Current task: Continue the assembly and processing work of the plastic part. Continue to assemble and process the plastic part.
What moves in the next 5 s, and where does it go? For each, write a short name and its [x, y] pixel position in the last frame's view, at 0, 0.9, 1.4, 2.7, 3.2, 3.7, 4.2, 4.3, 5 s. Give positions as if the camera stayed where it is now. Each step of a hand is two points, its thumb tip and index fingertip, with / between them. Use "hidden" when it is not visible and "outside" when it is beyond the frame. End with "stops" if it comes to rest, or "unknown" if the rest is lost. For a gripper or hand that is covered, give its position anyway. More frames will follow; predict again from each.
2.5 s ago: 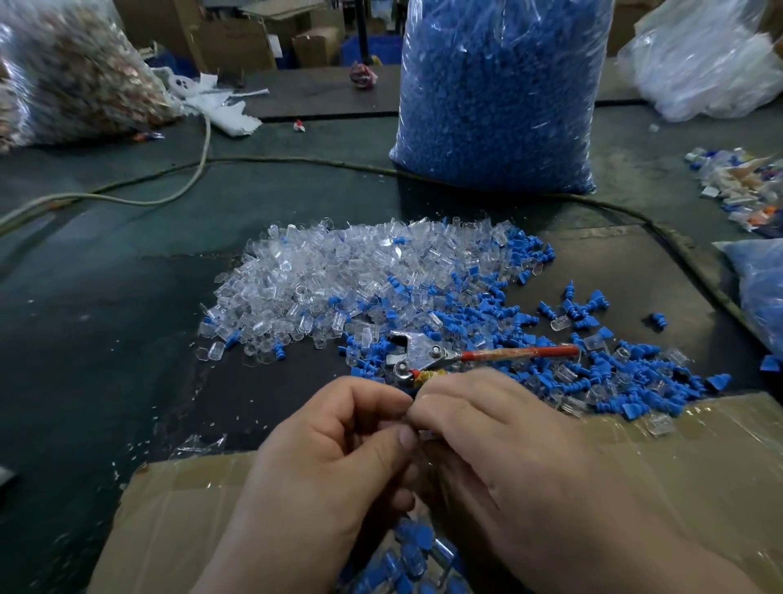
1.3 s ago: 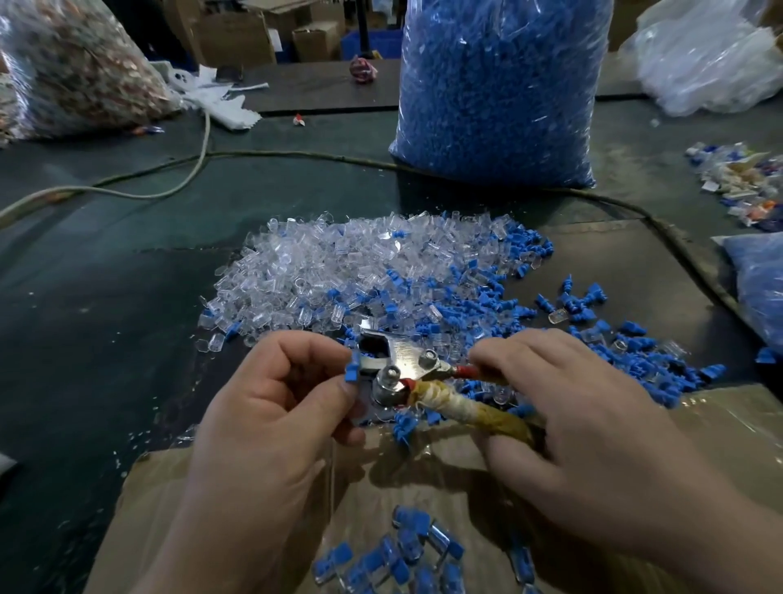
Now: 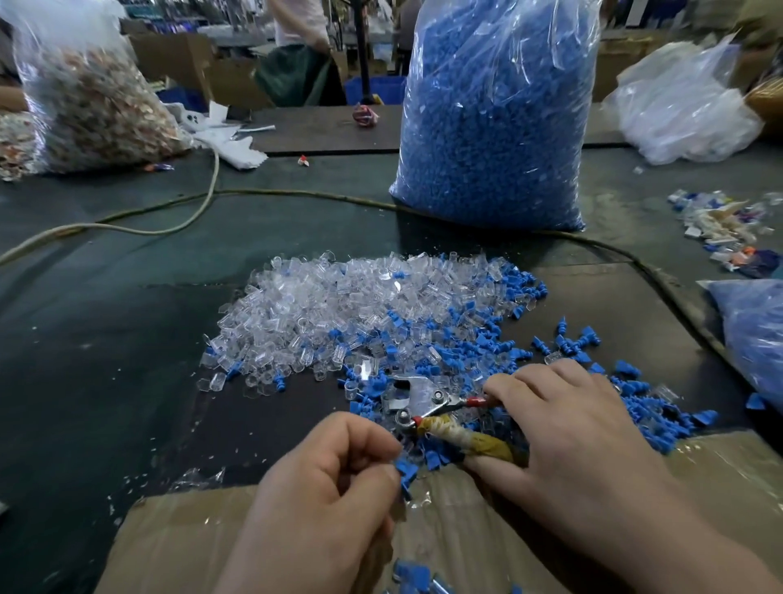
pliers with red and yellow handles: [443, 416] [440, 400] stops
blue and clear plastic assembly: [405, 472] [420, 480] hidden hidden hidden hidden hidden hidden hidden
small blue plastic plug: hidden hidden hidden [411, 456] [360, 428] [382, 437] [406, 448] [410, 448] [421, 464]
left hand: [389, 469]/[405, 454] [420, 461]/[395, 490] [427, 558]/[402, 531] [407, 466]/[413, 459] [392, 423]/[398, 408] [384, 455]/[395, 414] [435, 503]/[396, 435] [433, 495]/[399, 443] [435, 471]/[416, 462]
right hand: [462, 461]/[466, 386] [419, 486]/[442, 506] [439, 468]/[434, 432] [404, 458]/[390, 440] [404, 459]/[391, 435] [416, 449]/[409, 437] [416, 447]/[400, 442] [419, 451]/[403, 450] [420, 478]/[431, 486]

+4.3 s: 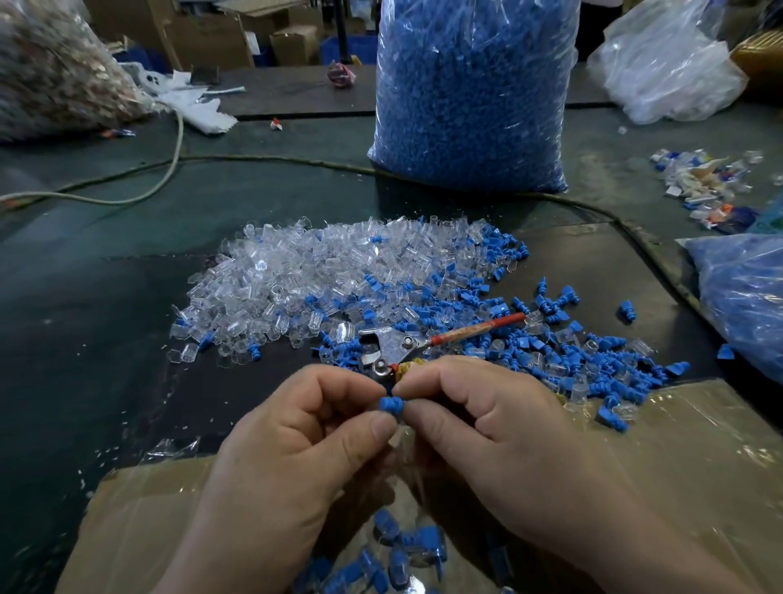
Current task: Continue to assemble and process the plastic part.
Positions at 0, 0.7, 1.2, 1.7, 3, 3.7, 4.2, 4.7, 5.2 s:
pliers with red and yellow handles: [420, 347] [420, 347] [420, 347] [420, 347] [409, 389] [410, 396] [413, 369] [418, 355] [418, 355]
small blue plastic plug: [390, 404] [402, 419] [386, 404] [376, 411] [339, 377] [339, 382] [374, 414] [402, 422] hidden
left hand: [413, 447]/[380, 400] [416, 425]/[397, 418] [384, 411]/[380, 400] [403, 425]/[373, 403] [336, 402]/[336, 382] [335, 400]/[332, 383] [369, 420]/[373, 396] [406, 437]/[410, 413] [420, 447]/[401, 455]
right hand: [400, 406]/[383, 406] [401, 432]/[413, 441] [388, 414]/[380, 413] [433, 391]/[425, 307] [451, 442]/[427, 364] [434, 451]/[420, 394] [435, 409]/[455, 358] [402, 420]/[422, 433] [407, 442]/[427, 491]

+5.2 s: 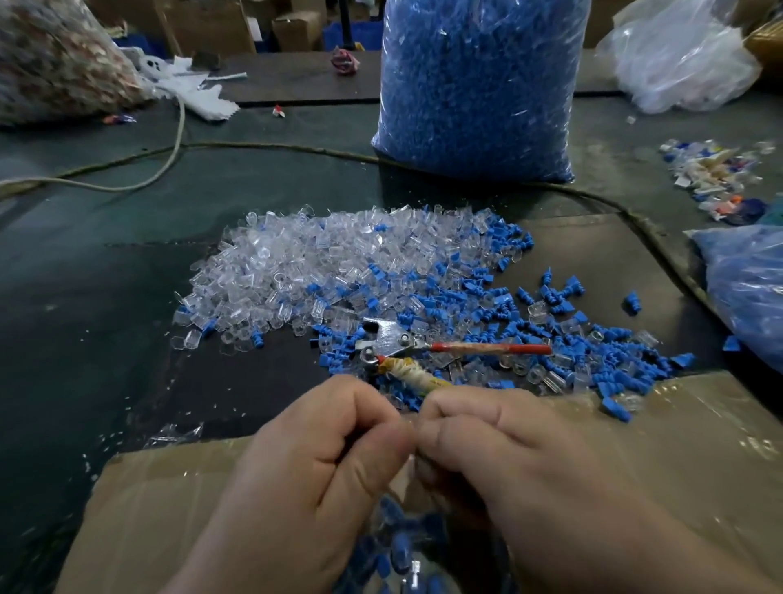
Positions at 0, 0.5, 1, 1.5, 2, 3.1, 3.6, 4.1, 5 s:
small blue plastic plug: hidden hidden [375, 417] [386, 420] [377, 391] [376, 390] [394, 385] [389, 390] [380, 395]
left hand: [422, 433]/[402, 442] [407, 497]/[391, 484] [373, 420]/[368, 387] [380, 432]/[390, 407] [372, 394]/[377, 390] [382, 408]/[388, 346] [395, 421]/[404, 382] [375, 398]/[378, 393] [373, 416]/[380, 391]
right hand: [409, 429]/[427, 477] [413, 420]/[397, 392] [369, 431]/[379, 375] [389, 406]/[400, 409] [407, 381]/[412, 398] [383, 407]/[378, 399] [401, 408]/[385, 355] [394, 400]/[389, 390] [428, 382]/[434, 281]

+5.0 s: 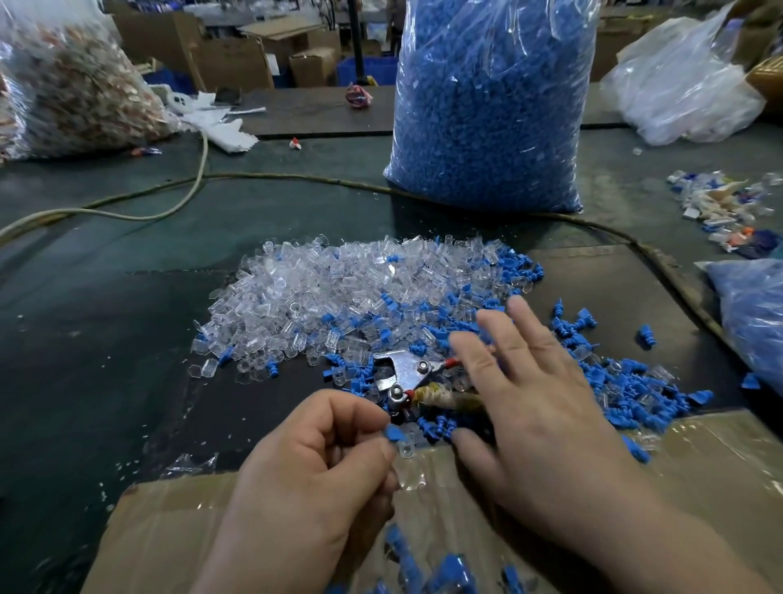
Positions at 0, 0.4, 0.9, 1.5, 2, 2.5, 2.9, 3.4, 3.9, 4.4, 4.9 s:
pliers with red and yellow handles: [431, 382] [425, 390] [440, 360] [429, 416] [430, 422] [441, 409] [446, 373] stops
small blue plastic plug: [394, 432] [382, 424] [347, 394] [356, 406] [358, 405] [399, 451] [417, 453] [421, 463] hidden hidden hidden
left hand: [385, 452]/[393, 429] [379, 442]/[381, 433] [339, 406]/[339, 404] [365, 416]/[351, 405] [349, 431]/[354, 409] [393, 456]/[398, 433] [415, 471]/[418, 442] [420, 465]/[406, 480] [401, 507]/[381, 489] [414, 484]/[398, 457] [372, 444]/[380, 433]
right hand: [440, 418]/[447, 317] [454, 420]/[455, 343] [468, 419]/[459, 360] [468, 474]/[451, 392] [457, 479]/[450, 422] [448, 451]/[471, 388] [424, 451]/[433, 457] [417, 458]/[436, 494] [423, 453]/[420, 435] [411, 471]/[400, 432] [398, 462]/[404, 445]

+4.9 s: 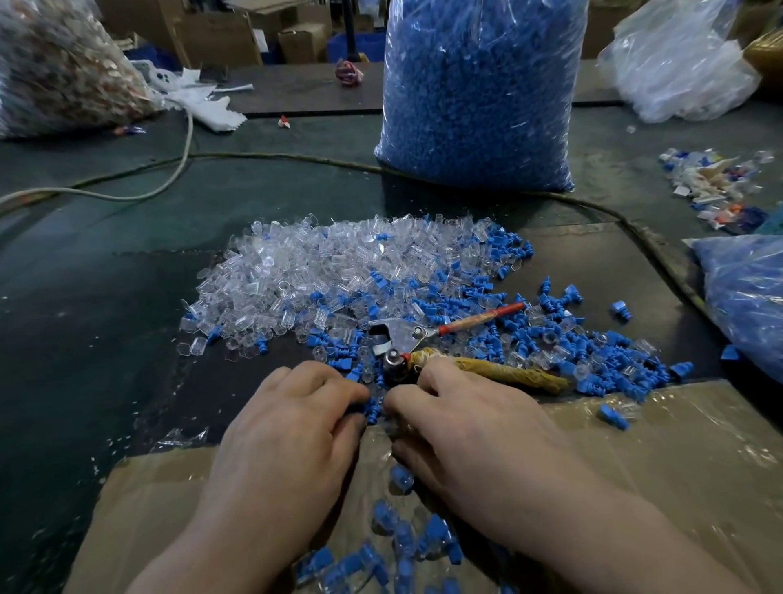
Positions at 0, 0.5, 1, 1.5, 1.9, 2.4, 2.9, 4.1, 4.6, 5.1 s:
small blue plastic plug: hidden hidden [375, 421] [376, 396] [388, 395] [373, 398] [371, 395] [386, 404] [380, 400] [374, 396]
left hand: [359, 416]/[367, 406] [382, 426]/[384, 420] [367, 421]/[379, 411] [371, 418]/[372, 359] [381, 419]/[376, 375] [400, 435]/[373, 379] [387, 432]/[368, 399] [392, 422]/[390, 387] [391, 426]/[389, 417] [383, 457]/[377, 417]
right hand: [382, 431]/[389, 415] [379, 437]/[385, 425] [393, 397]/[386, 401] [405, 393]/[396, 397] [404, 382]/[391, 392] [406, 382]/[388, 392] [395, 408]/[377, 405] [400, 381]/[390, 435] [397, 393]/[390, 391] [411, 398]/[400, 336]

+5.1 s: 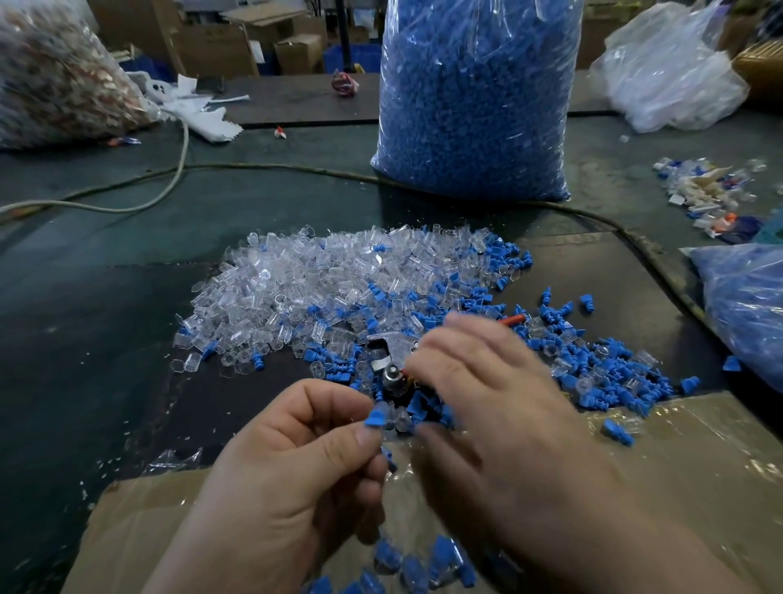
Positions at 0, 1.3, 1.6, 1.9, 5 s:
pliers with red and yellow handles: [404, 360] [424, 399] [419, 407] [426, 414] [431, 375]
small blue plastic plug: [377, 418] [354, 402] [348, 397] [356, 403] [390, 469]
left hand: [387, 483]/[381, 440] [356, 429]/[350, 407] [352, 427]/[345, 403] [382, 433]/[354, 410] [388, 440]/[379, 403]
right hand: [415, 418]/[402, 352] [462, 452]/[431, 376] [452, 466]/[425, 384] [449, 470]/[431, 402] [390, 446]/[414, 458]

